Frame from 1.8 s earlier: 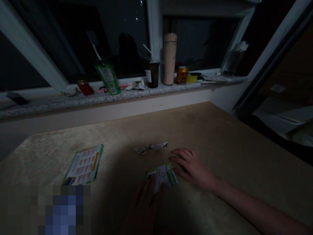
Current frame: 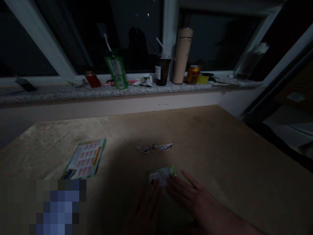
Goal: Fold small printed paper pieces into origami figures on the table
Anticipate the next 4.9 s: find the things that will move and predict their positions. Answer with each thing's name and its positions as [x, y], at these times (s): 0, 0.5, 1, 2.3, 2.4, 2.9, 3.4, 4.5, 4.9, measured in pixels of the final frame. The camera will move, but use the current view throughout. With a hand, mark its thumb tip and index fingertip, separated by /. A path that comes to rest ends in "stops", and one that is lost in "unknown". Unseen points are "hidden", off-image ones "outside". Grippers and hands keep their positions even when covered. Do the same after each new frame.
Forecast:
green and white printed paper piece: [162, 179] [164, 179] [163, 180] [163, 180] [161, 183] [157, 192] [164, 196] [161, 186] [159, 186]
left hand: [161, 216]/[165, 191] [154, 216]/[166, 197] [151, 215]/[168, 196] [151, 215]/[160, 193] [153, 214]/[160, 193] [159, 211]/[156, 181] [165, 219]/[162, 190] [151, 189]/[155, 172] [151, 204]/[155, 179]
right hand: [184, 234]/[166, 189] outside/[164, 193] [184, 208]/[171, 190] [177, 221]/[162, 191] [178, 217]/[163, 187] [173, 216]/[161, 207] [176, 218]/[164, 197] [166, 200]/[165, 201] [163, 176]/[162, 180]

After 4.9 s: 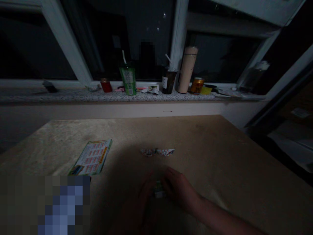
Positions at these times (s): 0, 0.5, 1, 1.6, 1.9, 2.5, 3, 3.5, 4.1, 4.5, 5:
green and white printed paper piece: [159, 189] [158, 188] [158, 188] [158, 188] [159, 188] [163, 187] stops
left hand: [151, 206]/[156, 181] [150, 221]/[165, 200] [158, 222]/[161, 194] [156, 229]/[160, 193] [158, 230]/[158, 190] [158, 225]/[159, 188] [159, 228]/[158, 189] [162, 230]/[160, 189] [161, 228]/[162, 187] [163, 231]/[164, 189] [165, 234]/[165, 190]
right hand: [164, 180]/[162, 184] [163, 180]/[161, 182] [163, 177]/[160, 180] [162, 177]/[160, 179] [162, 178]/[160, 178] [174, 184]/[168, 177] [176, 192]/[168, 183] [177, 192]/[167, 183] [174, 193]/[167, 184] [175, 197]/[167, 193] [181, 211]/[168, 193]

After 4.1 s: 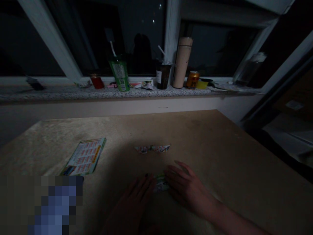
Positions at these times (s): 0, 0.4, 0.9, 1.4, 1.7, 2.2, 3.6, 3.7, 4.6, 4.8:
left hand: [156, 224]/[157, 184] [158, 227]/[159, 185] [160, 229]/[160, 186] [161, 234]/[160, 186] [163, 232]/[160, 187] [163, 232]/[160, 187] [164, 234]/[161, 187] [163, 234]/[160, 186] [152, 220]/[154, 180] [145, 215]/[153, 182]
right hand: [169, 189]/[161, 181] [170, 193]/[162, 189] [176, 207]/[163, 190] [172, 212]/[160, 193] [167, 217]/[159, 191] [171, 182]/[170, 188] [179, 213]/[164, 192] [179, 212]/[165, 191] [168, 212]/[158, 195] [167, 210]/[158, 196]

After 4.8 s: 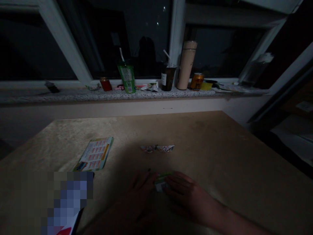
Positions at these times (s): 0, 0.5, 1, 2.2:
left hand: [151, 210]/[158, 179] [142, 212]/[160, 190] [139, 222]/[160, 191] [149, 222]/[161, 191]

